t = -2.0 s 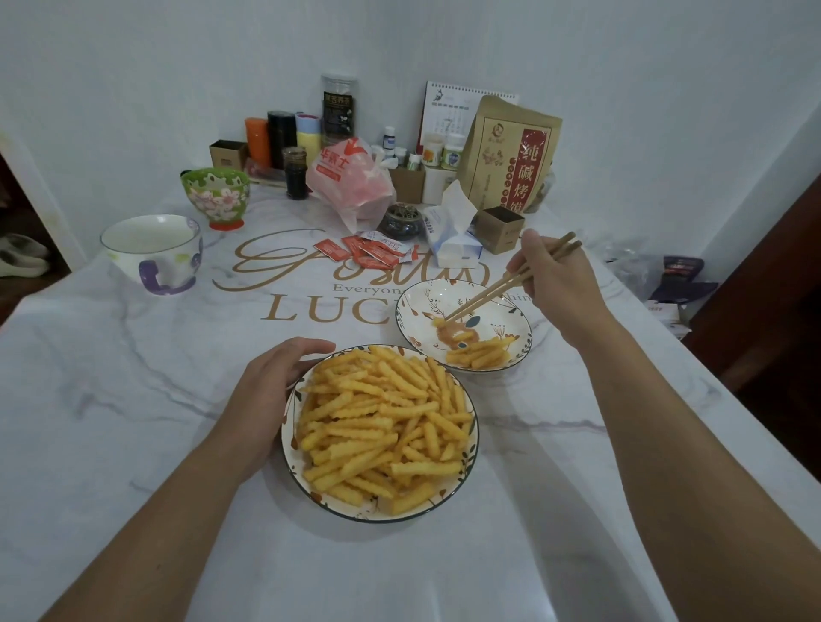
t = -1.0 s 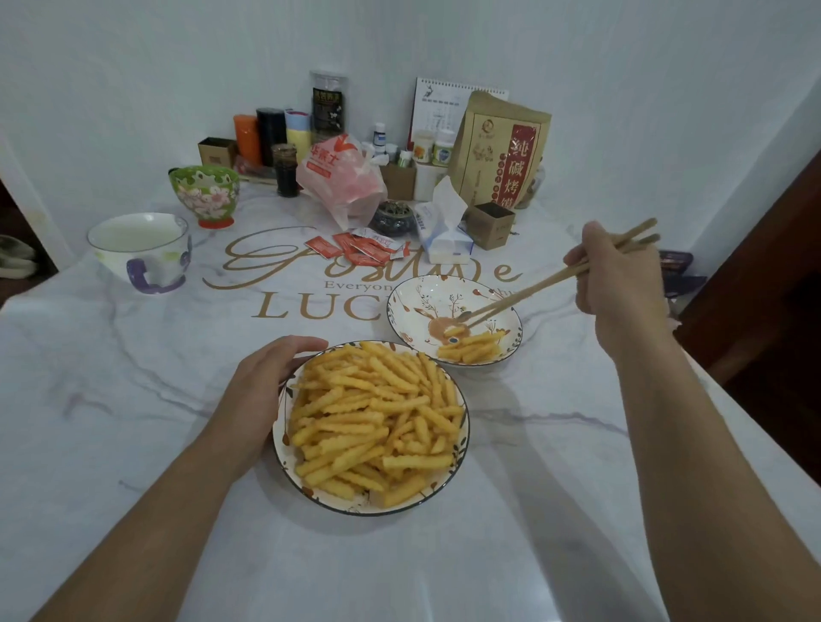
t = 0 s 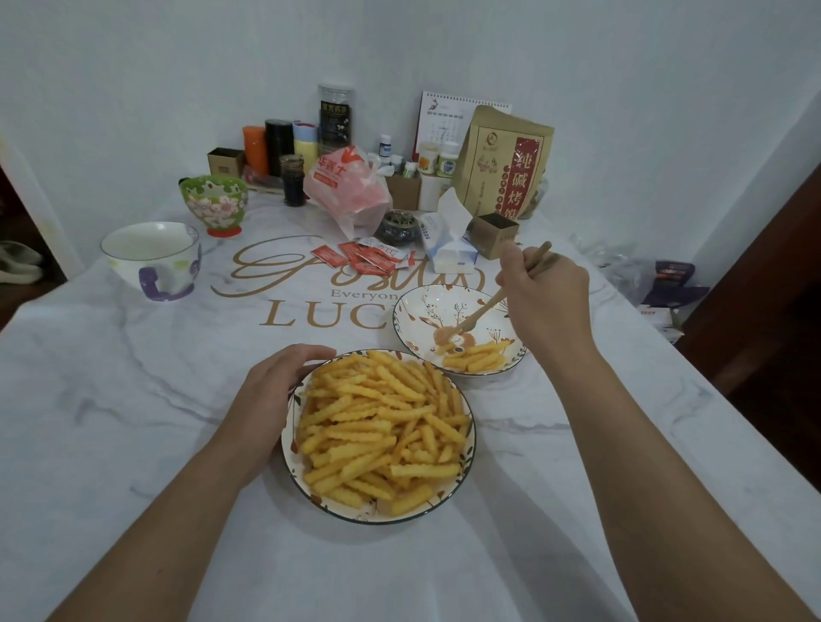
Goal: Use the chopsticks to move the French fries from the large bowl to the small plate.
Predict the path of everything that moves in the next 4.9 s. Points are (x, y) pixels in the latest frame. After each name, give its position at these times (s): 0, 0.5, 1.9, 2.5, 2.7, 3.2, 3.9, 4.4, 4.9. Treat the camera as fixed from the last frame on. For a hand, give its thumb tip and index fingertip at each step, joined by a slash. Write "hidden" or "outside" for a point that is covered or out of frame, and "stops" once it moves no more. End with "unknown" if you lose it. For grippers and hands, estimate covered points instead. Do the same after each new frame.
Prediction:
pair of wooden chopsticks: (498, 296) (492, 297) (539, 310) (539, 320) (492, 376) (567, 296) (540, 304) (506, 365) (565, 299)
crinkle-cut French fry: hidden hidden hidden (426, 393) (385, 501) (377, 500) stops
right hand: (512, 236)/(509, 284) (503, 235)/(493, 285) (576, 250)/(546, 293) (576, 246)/(560, 294) (507, 284)/(500, 345) (618, 240)/(578, 283) (578, 257)/(538, 291) (515, 273)/(511, 338) (610, 244)/(574, 285)

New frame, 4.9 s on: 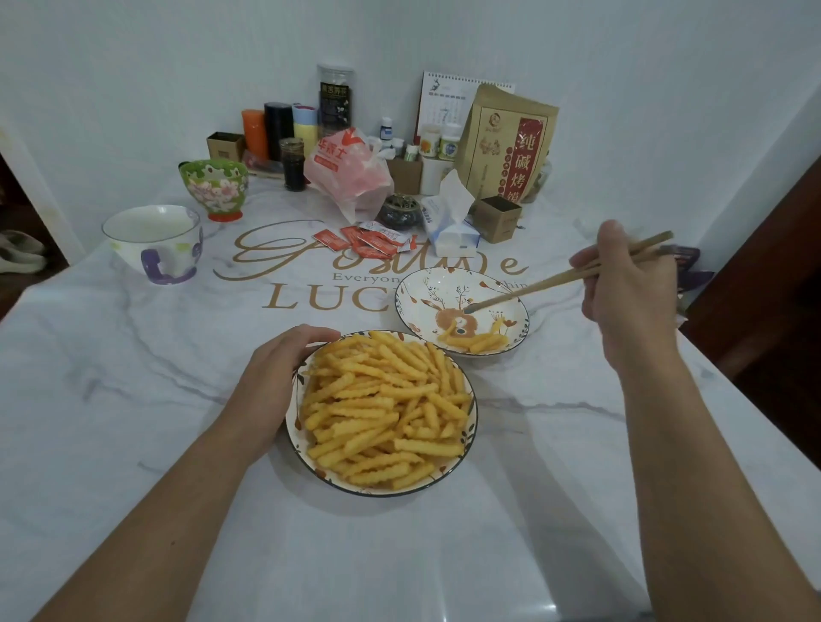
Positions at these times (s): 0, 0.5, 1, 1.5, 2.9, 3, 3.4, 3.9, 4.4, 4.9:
pair of wooden chopsticks: (567, 276) (502, 291) (512, 330) (575, 278) (521, 331) (554, 297) (563, 287) (555, 273) (531, 309) (537, 285)
right hand: (613, 220)/(576, 262) (522, 236)/(498, 279) (534, 243)/(521, 306) (619, 231)/(592, 265) (542, 256)/(536, 309) (581, 230)/(570, 278) (589, 237)/(560, 272) (601, 210)/(559, 257) (571, 211)/(542, 282) (564, 231)/(541, 269)

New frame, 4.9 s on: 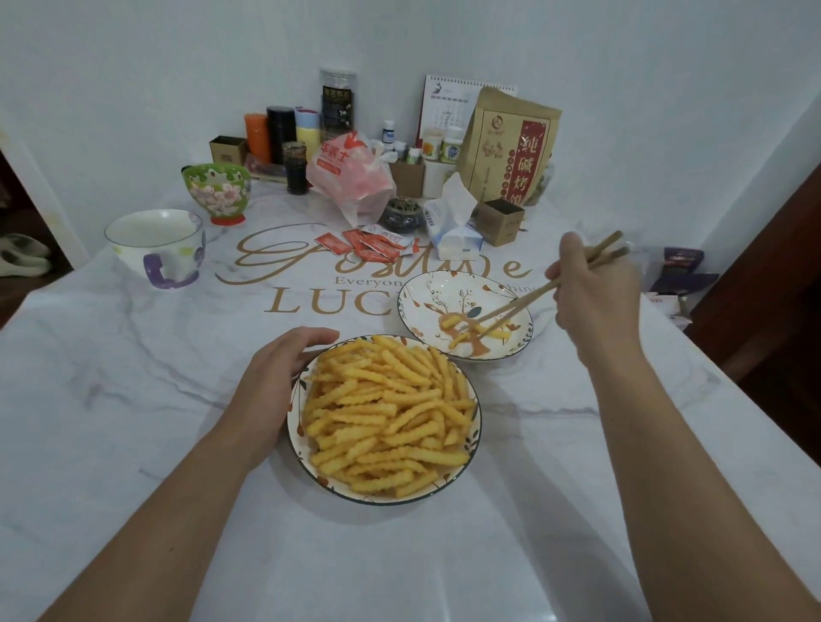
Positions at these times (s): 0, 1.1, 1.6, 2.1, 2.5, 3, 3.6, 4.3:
pair of wooden chopsticks: (541, 290) (548, 271) (487, 284) (534, 305) (577, 291) (571, 292) (547, 269) (558, 302)
right hand: (568, 235)/(545, 274) (578, 218)/(551, 257) (513, 220)/(493, 267) (563, 226)/(546, 281) (599, 251)/(574, 281) (623, 237)/(576, 280) (592, 211)/(559, 255) (600, 253)/(562, 290)

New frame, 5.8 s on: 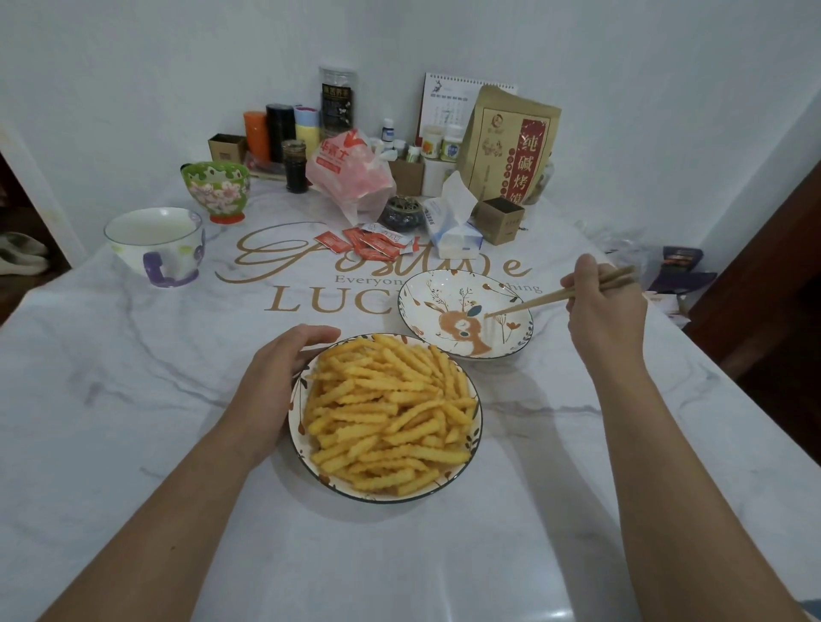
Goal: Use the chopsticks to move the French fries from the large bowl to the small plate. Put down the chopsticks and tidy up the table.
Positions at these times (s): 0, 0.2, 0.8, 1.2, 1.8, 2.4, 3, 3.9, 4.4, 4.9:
pair of wooden chopsticks: (559, 295) (562, 291) (589, 287) (576, 284) (582, 243) (550, 242) (561, 247) (544, 276) (515, 289) (459, 291)
small white plate with deer pattern: (466, 314) (466, 314) (472, 314) (429, 285) (415, 234) (369, 258) (404, 212) (426, 289) stops
left hand: (310, 332)/(342, 334) (307, 330)/(337, 332) (394, 308)/(395, 319) (351, 290)/(356, 299) (334, 244)/(348, 251) (318, 147)/(315, 190) (341, 93)/(333, 130) (365, 290)/(376, 292) (287, 304)/(303, 320) (283, 322)/(311, 340)
right hand: (586, 254)/(558, 284) (603, 248)/(564, 279) (640, 253)/(597, 277) (622, 251)/(581, 275) (624, 225)/(601, 234) (599, 216)/(574, 232) (634, 204)/(595, 233) (591, 256)/(565, 271) (535, 278)/(520, 284) (449, 313)/(451, 291)

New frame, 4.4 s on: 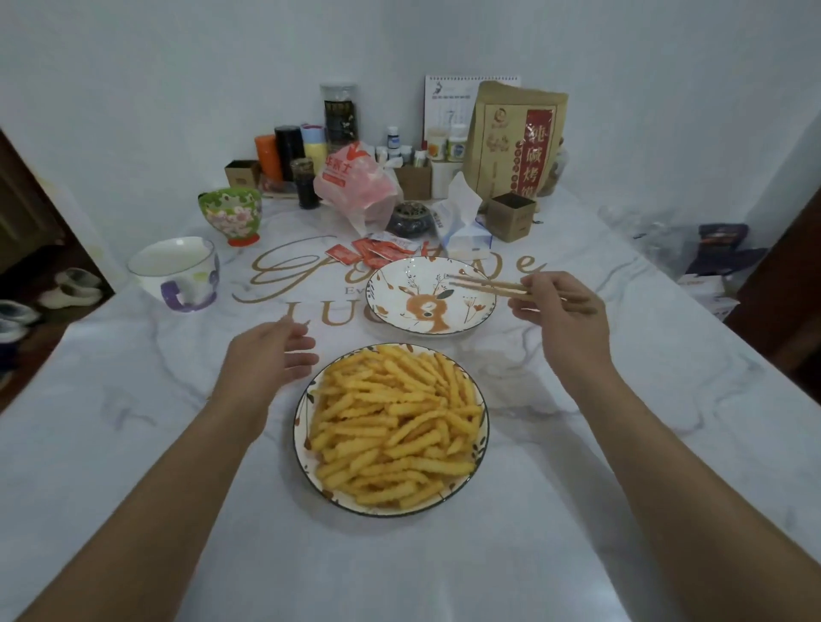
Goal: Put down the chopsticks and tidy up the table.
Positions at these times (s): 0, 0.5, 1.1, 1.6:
pair of wooden chopsticks: (517, 290) (464, 295) stops
left hand: (290, 322)/(308, 336) (287, 340)/(316, 356) stops
right hand: (537, 277)/(522, 284) (453, 319)/(457, 295) (458, 337)/(463, 298) (471, 330)/(463, 302)

